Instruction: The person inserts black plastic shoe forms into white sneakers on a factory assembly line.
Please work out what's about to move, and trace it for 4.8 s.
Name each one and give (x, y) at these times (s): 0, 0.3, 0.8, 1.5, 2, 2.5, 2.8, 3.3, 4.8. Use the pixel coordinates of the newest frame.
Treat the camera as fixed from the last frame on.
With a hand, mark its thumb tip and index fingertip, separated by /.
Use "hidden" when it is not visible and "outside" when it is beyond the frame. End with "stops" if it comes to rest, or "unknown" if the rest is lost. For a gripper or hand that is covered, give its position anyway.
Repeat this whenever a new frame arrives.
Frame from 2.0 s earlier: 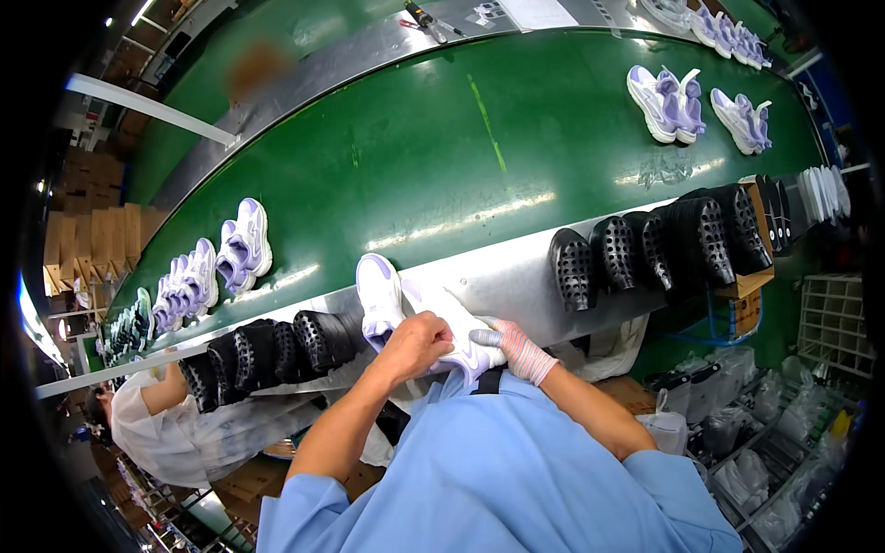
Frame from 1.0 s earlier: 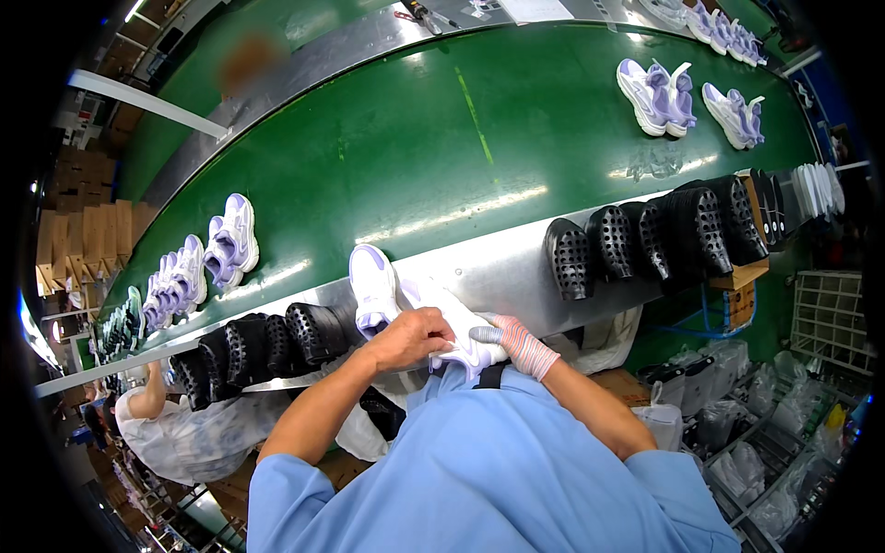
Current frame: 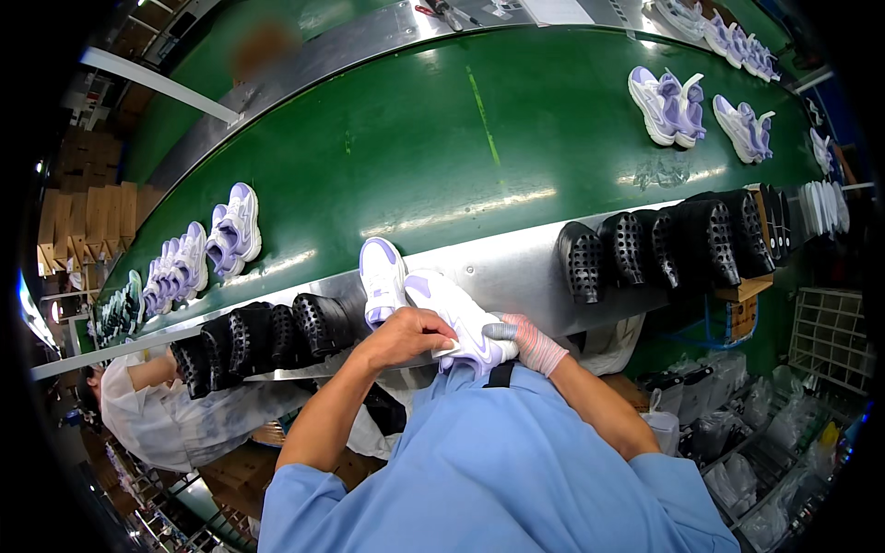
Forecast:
white and lavender sneaker: (383, 281) (383, 281) (383, 281) (383, 281) (383, 281) (383, 281) (380, 292) (385, 281) (289, 214)
white and lavender sneaker: (459, 319) (461, 319) (464, 320) (471, 286) (474, 276) (475, 271) (473, 281) (433, 269) (324, 198)
white and lavender sneaker: (651, 106) (651, 106) (651, 106) (651, 106) (651, 106) (651, 106) (651, 106) (651, 106) (597, 91)
white and lavender sneaker: (684, 109) (684, 109) (684, 109) (684, 109) (684, 109) (684, 109) (684, 109) (684, 109) (634, 97)
left hand: (451, 347)/(453, 340) (458, 343)/(457, 336) (462, 343)/(462, 335) (465, 322)/(450, 295) (466, 315)/(453, 305) (467, 311)/(455, 302) (411, 349)/(401, 342) (447, 337)/(437, 321) (438, 306)/(437, 293)
right hand: (485, 330)/(473, 324) (484, 329)/(472, 325) (485, 328)/(472, 326) (496, 310)/(495, 303) (480, 322)/(485, 305) (489, 309)/(490, 295) (493, 319)/(500, 303) (455, 308)/(461, 298) (615, 113)/(622, 114)

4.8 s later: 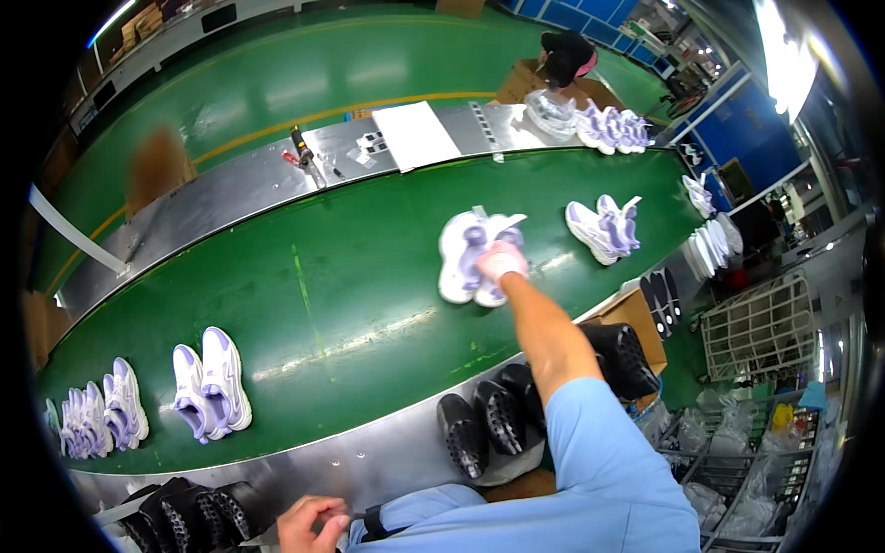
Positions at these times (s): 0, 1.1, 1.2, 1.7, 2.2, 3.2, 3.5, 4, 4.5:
white and lavender sneaker: (460, 257) (307, 513) (307, 513) (307, 513) (307, 513) (307, 513) (307, 513) (307, 513) (304, 482)
white and lavender sneaker: (499, 249) (343, 494) (343, 494) (343, 494) (343, 494) (330, 464) (351, 448) stops
black perforated plastic shoe form: (541, 394) (541, 394) (541, 394) (544, 401) (465, 512) (368, 497) (368, 451) stops
right hand: (482, 261)/(489, 257) (475, 473)/(492, 454) (536, 438)/(563, 423) (545, 424)/(563, 408) (472, 519)/(472, 500) (386, 495)/(406, 489) (380, 458)/(384, 448) (386, 450)/(400, 442) (393, 453)/(395, 443)

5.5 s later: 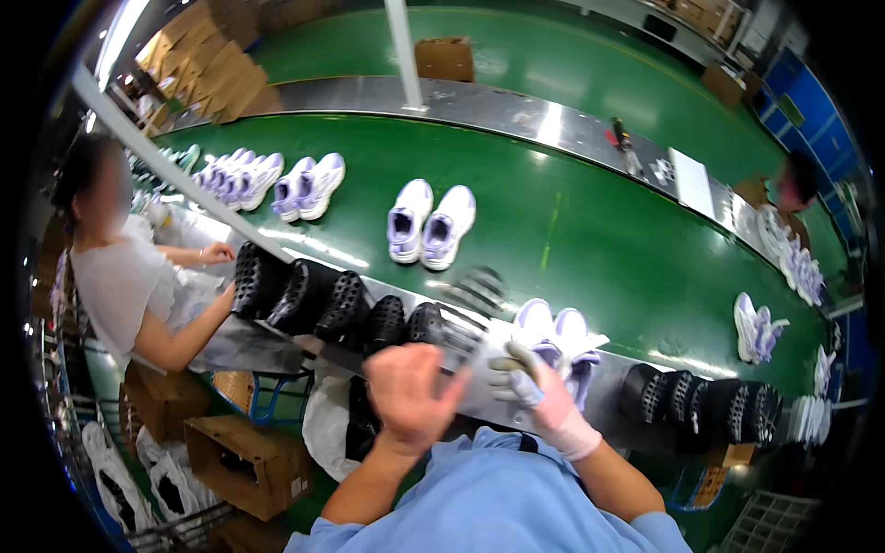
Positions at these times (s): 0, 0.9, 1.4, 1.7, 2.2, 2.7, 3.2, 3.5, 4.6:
white and lavender sneaker: (532, 335) (540, 342) (528, 353) (531, 354) (529, 348) (527, 348) (537, 356) (531, 358) (518, 380)
black perforated plastic shoe form: (470, 307) (541, 397) (528, 368) (530, 368) (518, 365) hidden hidden hidden hidden
left hand: (457, 372)/(437, 351) (531, 347)/(519, 336) (531, 353)/(532, 350) (528, 356)/(526, 344) (504, 376)/(514, 342) (499, 369)/(503, 345) (523, 381)/(532, 375) (512, 389)/(516, 383) (470, 388)/(490, 355)
right hand: (509, 375)/(504, 354) (553, 408)/(570, 412) (538, 391)/(543, 379) (535, 386)/(544, 379) (521, 372)/(537, 369) (513, 371)/(511, 360) (538, 352)/(534, 344) (549, 361)/(546, 357) (537, 407)/(534, 399)

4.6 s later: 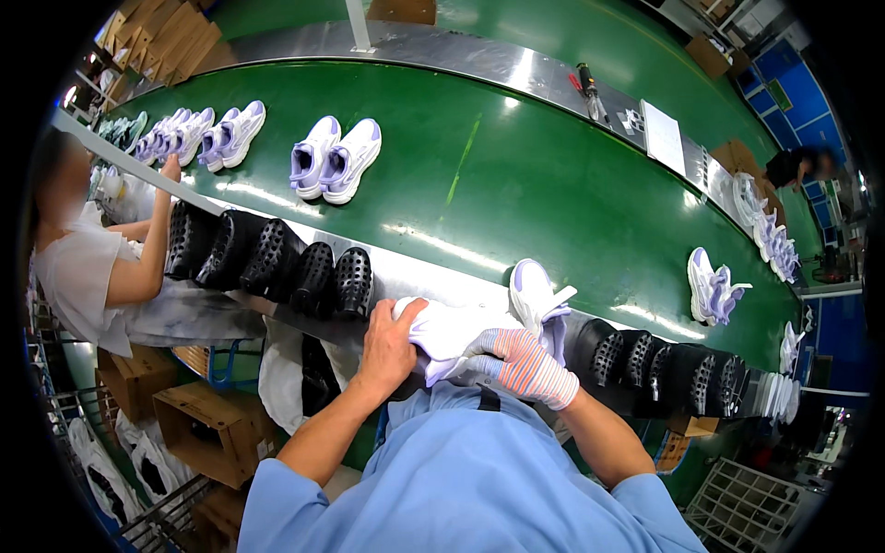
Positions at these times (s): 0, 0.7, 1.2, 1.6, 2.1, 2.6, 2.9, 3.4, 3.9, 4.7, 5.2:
white and lavender sneaker: (449, 333) (433, 358) (442, 300) (442, 294) (449, 297) stops
white and lavender sneaker: (538, 303) (538, 303) (538, 303) (538, 303) (553, 315) (543, 319) (554, 307) (541, 303) (535, 304) (534, 325) (528, 321)
left hand: (401, 341)/(421, 304) (410, 353)/(435, 324) (431, 341)/(415, 336) (437, 330)/(439, 323) (484, 360)/(480, 349) (492, 320)/(485, 311) (502, 334)/(492, 332) (510, 315)/(497, 320) (502, 325)/(485, 324) (492, 329)/(486, 333) (489, 329)/(481, 331)
right hand: (469, 366)/(467, 356) (445, 365)/(457, 355) (447, 343)/(471, 343) (447, 336)/(458, 342) (543, 345)/(555, 343) (525, 335)/(524, 322) (524, 335)/(534, 319) (492, 338)/(494, 342) (482, 343)/(484, 340) (519, 315)/(516, 322) (515, 336)/(510, 341)

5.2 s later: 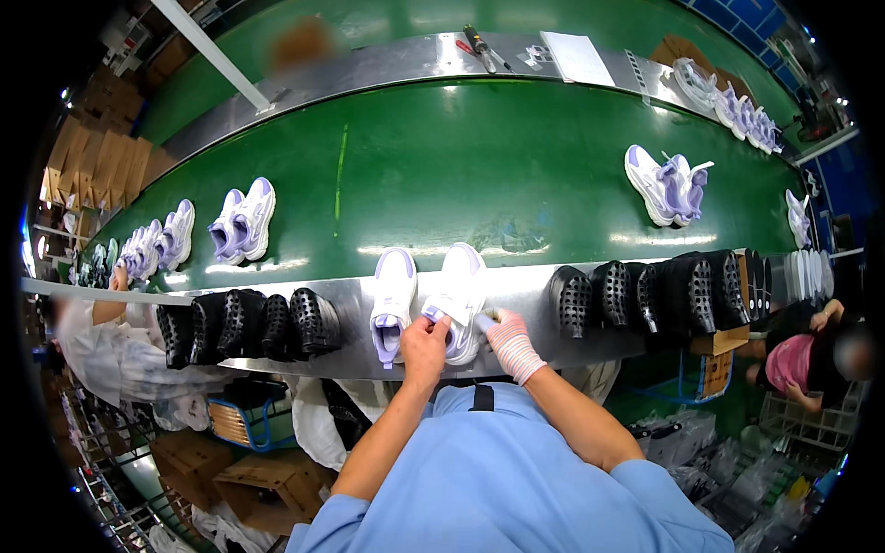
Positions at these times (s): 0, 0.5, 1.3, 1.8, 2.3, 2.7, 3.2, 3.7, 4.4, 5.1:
white and lavender sneaker: (393, 301) (393, 301) (393, 301) (393, 301) (393, 301) (393, 301) (393, 301) (393, 307) (403, 298) (310, 203)
white and lavender sneaker: (458, 300) (458, 297) (465, 300) (466, 291) (457, 292) (460, 299) (454, 298) (442, 296) (444, 294) (350, 195)
white and lavender sneaker: (647, 184) (647, 184) (647, 184) (647, 184) (647, 184) (647, 184) (647, 184) (647, 184) (647, 184) (611, 182)
white and lavender sneaker: (684, 189) (684, 189) (684, 189) (684, 189) (684, 189) (684, 189) (684, 189) (684, 189) (684, 189) (653, 174)
left hand: (445, 318)/(443, 322) (447, 317)/(441, 326) (444, 315)/(445, 322) (456, 320)/(450, 308) (448, 330)/(440, 312) (438, 323)/(438, 311) (455, 362)/(453, 351) (403, 368)/(398, 361) (444, 365)/(441, 344) (344, 259)/(340, 230)
right hand: (475, 316)/(476, 321) (459, 307)/(463, 317) (461, 322)/(468, 327) (465, 331)/(486, 331) (463, 335)/(485, 334) (470, 337)/(473, 323) (457, 337)/(463, 320) (452, 324)/(448, 312) (445, 324)/(444, 305) (634, 196)/(638, 195)

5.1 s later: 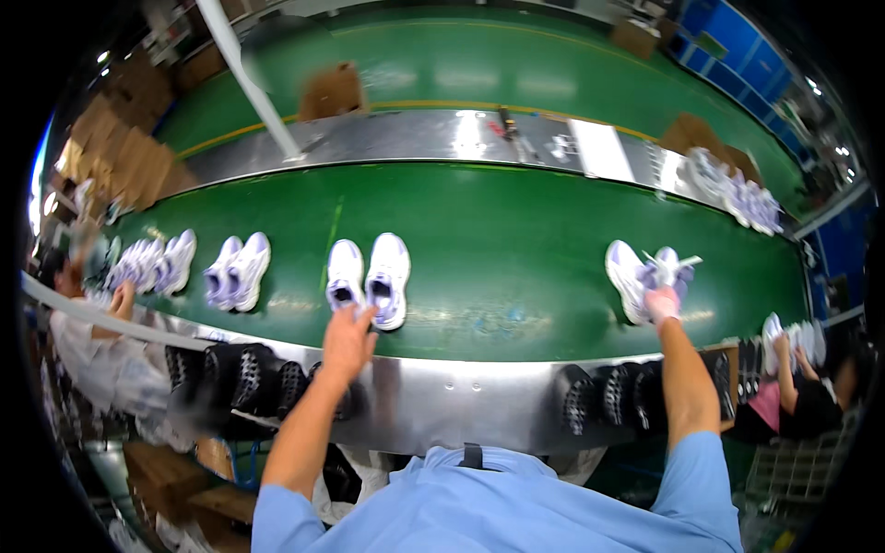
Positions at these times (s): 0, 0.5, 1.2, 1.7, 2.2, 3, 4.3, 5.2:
white and lavender sneaker: (346, 278) (329, 284) stops
white and lavender sneaker: (387, 281) (366, 281) stops
white and lavender sneaker: (629, 281) (647, 280) (470, 359) (418, 414) (437, 402) stops
white and lavender sneaker: (669, 276) (679, 272) (509, 339) (465, 387) (480, 392) (489, 381) (499, 385) (503, 386)
black perforated plastic shoe form: hidden hidden hidden (650, 397) (650, 397) (656, 405) (504, 397) hidden
left hand: (372, 336)/(372, 309) (399, 404)/(395, 385) (406, 349)/(394, 315) (452, 402)/(444, 357) (482, 366)/(469, 369) (532, 429)/(540, 403) (498, 419)/(482, 364) (390, 426)/(378, 413)
right hand: (648, 293)/(652, 291) (670, 287)/(676, 289) (512, 368)/(523, 365) (491, 414)/(509, 408) (493, 418)/(499, 416) (645, 440)/(667, 432) (509, 413)/(521, 407) (518, 415)/(534, 407)

